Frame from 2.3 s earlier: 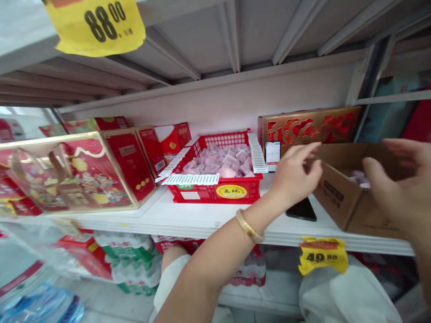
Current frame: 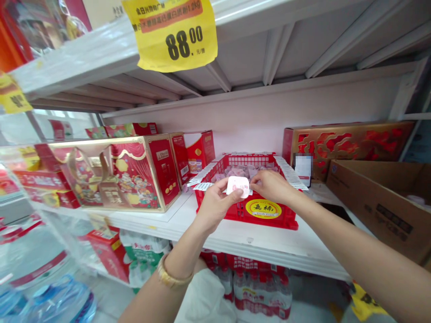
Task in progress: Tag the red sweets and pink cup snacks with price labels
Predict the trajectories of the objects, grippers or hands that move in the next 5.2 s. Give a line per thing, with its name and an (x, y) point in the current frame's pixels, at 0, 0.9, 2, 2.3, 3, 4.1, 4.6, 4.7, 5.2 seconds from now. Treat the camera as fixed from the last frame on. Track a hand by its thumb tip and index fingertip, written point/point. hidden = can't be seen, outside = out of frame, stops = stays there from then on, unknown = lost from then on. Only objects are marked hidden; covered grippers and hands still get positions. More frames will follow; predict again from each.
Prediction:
pink jelly cup with pale lid: (238, 187) (281, 220) (284, 224) (285, 225) (334, 221) hidden hidden hidden hidden
small white price label: hidden (289, 214) (285, 216) (287, 218) (344, 217) hidden hidden hidden hidden
left hand: (245, 190)/(242, 181) (287, 220)/(282, 207) (285, 220)/(286, 213) (284, 221)/(287, 213) (334, 223)/(324, 211) (261, 183)/(266, 179) (264, 179)/(272, 167) (256, 181)/(265, 174) (231, 171)/(234, 168)
right hand: (250, 185)/(250, 189) (301, 215)/(298, 218) (293, 220)/(293, 222) (290, 221)/(293, 221) (351, 221)/(351, 221) (274, 182)/(269, 180) (268, 187)/(265, 186) (266, 181)/(263, 181) (248, 184)/(249, 191)

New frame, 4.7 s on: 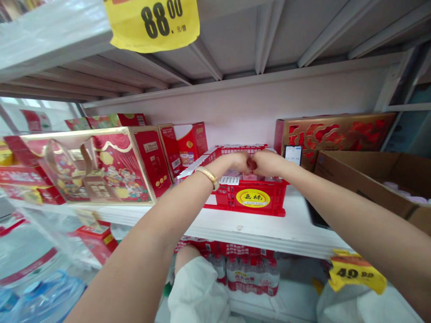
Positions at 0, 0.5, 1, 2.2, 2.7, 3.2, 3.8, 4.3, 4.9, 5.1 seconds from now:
pink jelly cup with pale lid: hidden (218, 165) (223, 188) (270, 216) (269, 216) (269, 216) (269, 217) (272, 215) outside hidden
small white price label: hidden hidden (236, 180) (268, 208) (266, 208) (268, 208) (268, 208) (273, 206) outside hidden
left hand: (246, 173)/(255, 165) (219, 163)/(223, 160) (225, 187)/(228, 177) (275, 216)/(274, 206) (271, 214)/(272, 205) (269, 213)/(273, 205) (269, 212)/(274, 206) (271, 213)/(272, 205) outside (401, 197)/(415, 180)
right hand: (255, 172)/(253, 172) (238, 176)/(239, 182) (238, 179)/(239, 182) (279, 210)/(280, 211) (277, 208)/(279, 200) (278, 208)/(277, 211) (276, 209)/(277, 213) (281, 209)/(280, 214) outside (428, 169)/(430, 159)

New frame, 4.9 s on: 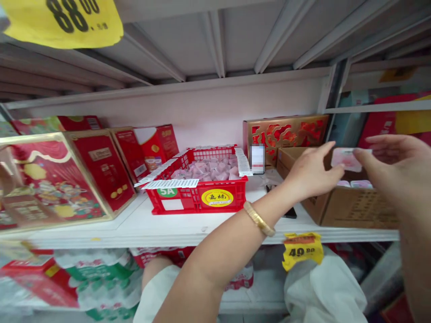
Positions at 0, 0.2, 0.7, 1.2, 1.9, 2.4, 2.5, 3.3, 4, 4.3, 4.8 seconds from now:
pink jelly cup with barcode lid: hidden hidden hidden hidden (160, 172) (163, 190) (163, 191) (232, 213) (234, 216) stops
small white price label: hidden hidden hidden hidden hidden (196, 185) (196, 186) (234, 207) stops
left hand: (340, 168)/(340, 145) (319, 185)/(327, 171) (195, 169)/(204, 167) (186, 172)/(194, 169) (162, 165)/(169, 159) (166, 183)/(171, 181) (166, 185)/(171, 181) (232, 210)/(237, 204) (234, 210)/(237, 206) stops
right hand: (354, 150)/(360, 144) (334, 162)/(336, 154) (206, 176)/(207, 172) (203, 178)/(204, 171) (194, 172)/(194, 177) (196, 182)/(197, 186) (197, 182)/(198, 184) (242, 206)/(241, 209) (240, 208)/(243, 203) (238, 210)/(240, 210) (237, 212)/(241, 210)

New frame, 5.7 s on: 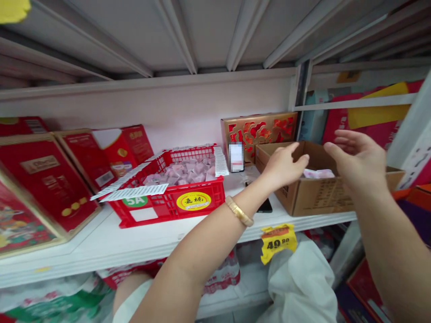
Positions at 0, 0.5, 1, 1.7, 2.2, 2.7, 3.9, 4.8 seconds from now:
pink jelly cup with barcode lid: hidden hidden hidden (169, 172) (106, 206) (123, 220) (182, 221) (213, 217)
small white price label: hidden hidden hidden hidden (165, 192) (165, 192) (186, 212) (214, 209)
left hand: (306, 156)/(299, 144) (195, 168)/(205, 163) (166, 175)/(177, 170) (151, 173)/(162, 168) (105, 201)/(107, 195) (122, 215)/(130, 206) (182, 216)/(184, 210) (211, 212)/(213, 206)
right hand: (319, 143)/(328, 136) (209, 164)/(208, 164) unknown

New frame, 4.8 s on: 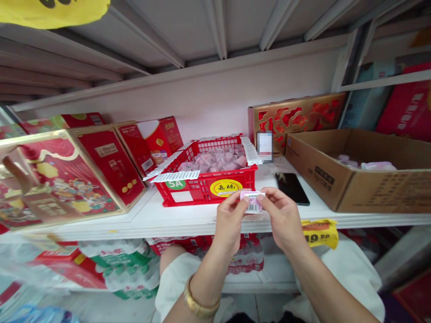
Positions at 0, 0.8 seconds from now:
pink jelly cup with barcode lid: (252, 202) (364, 137)
small white price label: (253, 194) (367, 127)
left hand: (251, 196)/(250, 191) (354, 137)/(351, 128)
right hand: (259, 195)/(259, 196) (371, 130)/(376, 128)

